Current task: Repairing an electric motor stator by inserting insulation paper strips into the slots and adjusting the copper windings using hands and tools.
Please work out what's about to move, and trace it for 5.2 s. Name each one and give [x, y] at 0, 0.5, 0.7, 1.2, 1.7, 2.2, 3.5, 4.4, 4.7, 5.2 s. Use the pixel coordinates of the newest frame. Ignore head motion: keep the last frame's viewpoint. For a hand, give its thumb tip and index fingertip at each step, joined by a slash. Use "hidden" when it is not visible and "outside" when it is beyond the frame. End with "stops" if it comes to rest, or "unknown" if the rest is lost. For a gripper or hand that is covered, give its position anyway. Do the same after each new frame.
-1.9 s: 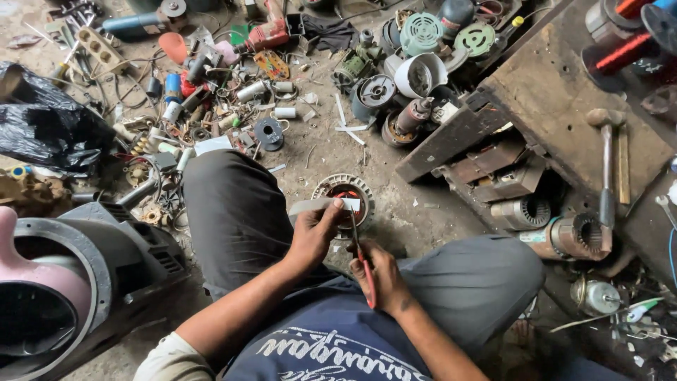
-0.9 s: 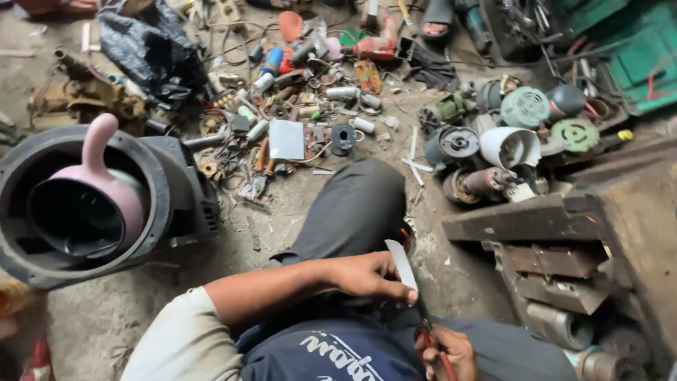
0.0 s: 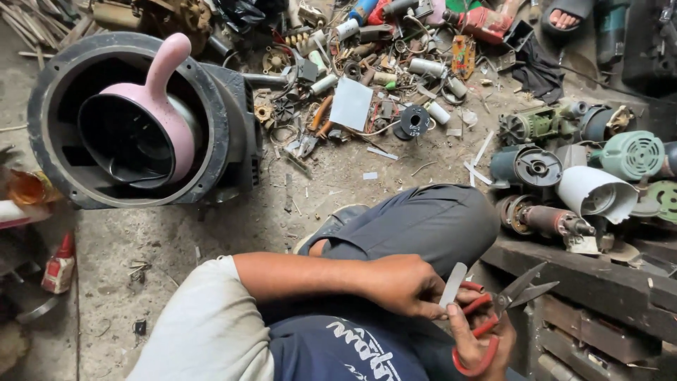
red-handled scissors: [495, 309] [550, 304] [539, 295] [520, 235] [526, 363] [447, 367] [454, 308] [436, 263] [438, 300] [447, 356]
white insulation paper sheet: [351, 104] [351, 104] [356, 95] [498, 181] [488, 225] [485, 234] [481, 201] [312, 176] stops
white insulation paper strip: [453, 287] [503, 291] [494, 286] [469, 224] [444, 225] [444, 238] [439, 230] [406, 233] [406, 251] [394, 309]
white insulation paper strip: hidden hidden hidden hidden hidden hidden hidden [406, 233] [406, 251] [394, 309]
left hand: [435, 316]/[433, 312] [353, 128]/[356, 132] [352, 113]/[356, 122] [447, 183]/[448, 189] [447, 233]/[440, 241] [442, 246]/[431, 255] [435, 231]/[422, 245] [415, 208]/[404, 222] [418, 220]/[403, 237] [419, 283]/[390, 288]
right hand: [453, 316]/[465, 296] [502, 313]/[506, 305] [493, 306]/[493, 300] [477, 226]/[492, 223] [477, 319]/[476, 305] [433, 344]/[411, 337] [428, 268]/[427, 283] [405, 251]/[407, 250] [423, 281]/[410, 278] [420, 338]/[420, 320]

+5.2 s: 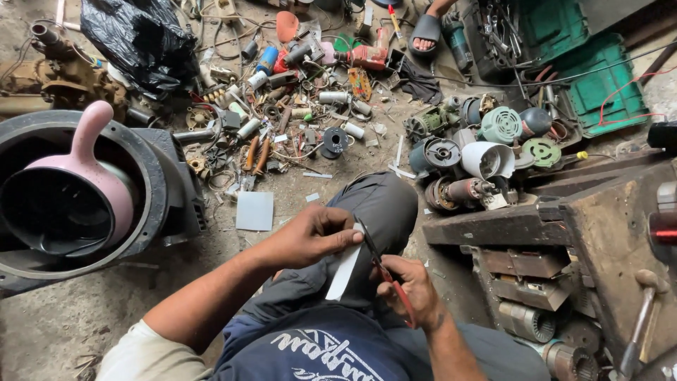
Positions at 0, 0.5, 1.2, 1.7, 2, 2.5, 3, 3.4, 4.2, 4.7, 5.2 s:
red-handled scissors: [387, 275] [401, 287] [394, 246] [387, 277] [385, 278] [413, 302] [591, 240] [647, 254] stops
white insulation paper strip: [345, 267] [331, 285] [350, 235] [344, 222] [344, 226] [357, 235] [364, 244] [403, 265] [613, 248] [616, 265] [616, 265]
white insulation paper strip: [345, 267] [333, 285] [354, 235] [348, 222] [348, 226] [363, 236] [375, 246] [413, 267] [630, 251] [407, 257] hidden
motor stator with copper windings: hidden hidden hidden hidden hidden [412, 245] [412, 245] [412, 245] [373, 242] stops
left hand: [358, 239]/[338, 251] [358, 267]/[343, 273] [382, 254]/[371, 266] [371, 226]/[367, 240] [372, 231]/[371, 245] [386, 253]/[382, 264] [394, 275]/[378, 282] [420, 289]/[395, 285] [375, 235]/[388, 229] [384, 239]/[389, 235] [378, 246]/[385, 248]
right hand: [373, 288]/[374, 282] [400, 304]/[401, 307] [379, 259]/[381, 262] [379, 285]/[370, 286] [372, 285]/[373, 287] [396, 312]/[401, 311] [578, 248]/[580, 257] [508, 256]/[517, 240] [634, 261]/[642, 258] [404, 261]/[402, 258] [385, 255]/[385, 254]

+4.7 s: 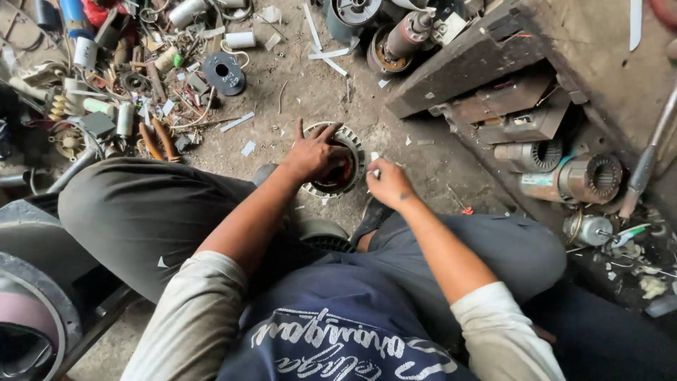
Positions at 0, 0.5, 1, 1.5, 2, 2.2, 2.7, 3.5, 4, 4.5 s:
white insulation paper strip: [376, 164] hidden hidden hidden hidden hidden hidden [361, 149] [368, 150] [359, 167]
left hand: [341, 163]/[345, 153] [340, 173]/[349, 169] [334, 173]/[343, 174] [341, 165]/[350, 160] [325, 156]/[317, 139] [324, 156]/[320, 143] [325, 160]/[322, 139] [328, 179]/[319, 133] [328, 185]/[327, 175] [329, 182]/[327, 175]
right hand: [374, 173]/[372, 168] [351, 179]/[354, 173] [343, 183]/[348, 182] [346, 181]/[348, 175] [331, 157]/[346, 161] [331, 157]/[346, 159] [336, 159]/[346, 160] [335, 176]/[351, 164] [355, 180]/[362, 161] [363, 176]/[357, 168]

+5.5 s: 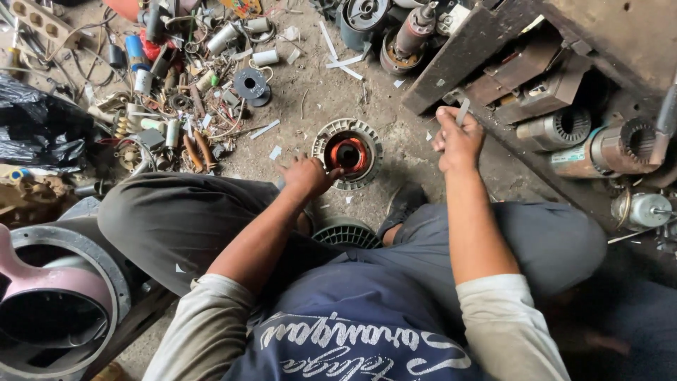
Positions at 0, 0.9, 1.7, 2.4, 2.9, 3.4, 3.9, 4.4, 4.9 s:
white insulation paper strip: [462, 112] [429, 112] [377, 149] [365, 159] [370, 163] [374, 170] stops
left hand: [340, 171]/[319, 171] [330, 168]/[322, 170] [352, 179]/[347, 166] [348, 174]/[348, 171] [345, 174]/[348, 172] [347, 177]/[347, 170] [348, 178]/[350, 172] [345, 178]/[348, 170] [351, 178]/[350, 168]
right hand: [442, 111]/[444, 111] [413, 114]/[413, 118] [379, 149]/[378, 159] [375, 163]/[376, 141] [369, 166]/[374, 168] [376, 168]/[377, 179] [375, 171]/[374, 180] [373, 172]/[370, 182] [371, 169]/[367, 181]

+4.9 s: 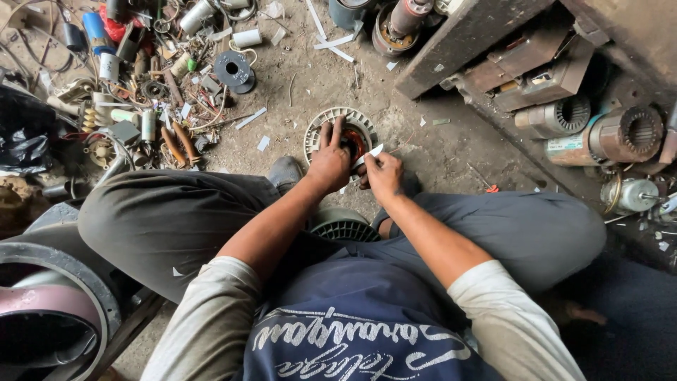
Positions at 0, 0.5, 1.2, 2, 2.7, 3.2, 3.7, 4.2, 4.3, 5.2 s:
left hand: [346, 164]/[344, 152] [352, 163]/[347, 155] [353, 154]/[351, 135] [301, 110]/[293, 89] [339, 140]/[341, 135] [339, 144]/[338, 137] [339, 147]/[338, 139] [339, 145]/[343, 132] [341, 146]/[348, 131] [352, 139]/[353, 126]
right hand: [367, 154]/[363, 167] [365, 155]/[363, 158] [360, 147]/[361, 146] [359, 146]/[360, 148] [360, 147]/[359, 151] [356, 146]/[357, 148] [356, 144]/[350, 140] [358, 150]/[360, 145] [360, 151]/[363, 151] [364, 146]/[367, 143]

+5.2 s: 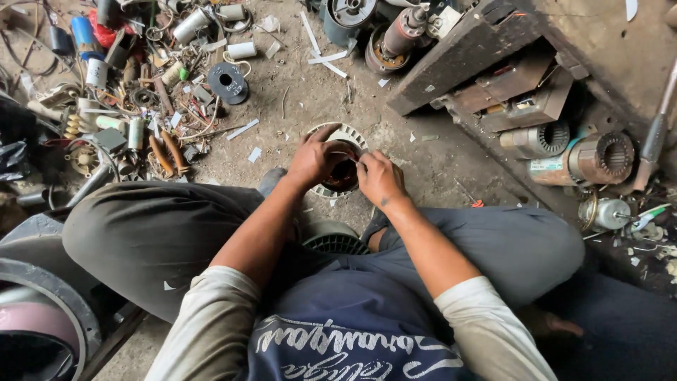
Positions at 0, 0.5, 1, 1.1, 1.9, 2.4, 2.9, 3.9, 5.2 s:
left hand: [347, 160]/[349, 148] [349, 156]/[348, 150] [347, 164]/[348, 152] [342, 170]/[343, 148] [334, 170]/[328, 132] [348, 156]/[339, 141] [339, 150]/[326, 144] [348, 184]/[340, 177] [344, 187]/[340, 179]
right hand: [359, 168]/[362, 165] [362, 171]/[362, 171] [357, 168]/[363, 168] [353, 166]/[369, 152] [347, 159]/[356, 149] [350, 164]/[355, 145] [349, 176]/[360, 170] [357, 177]/[363, 160] [357, 167]/[359, 161]

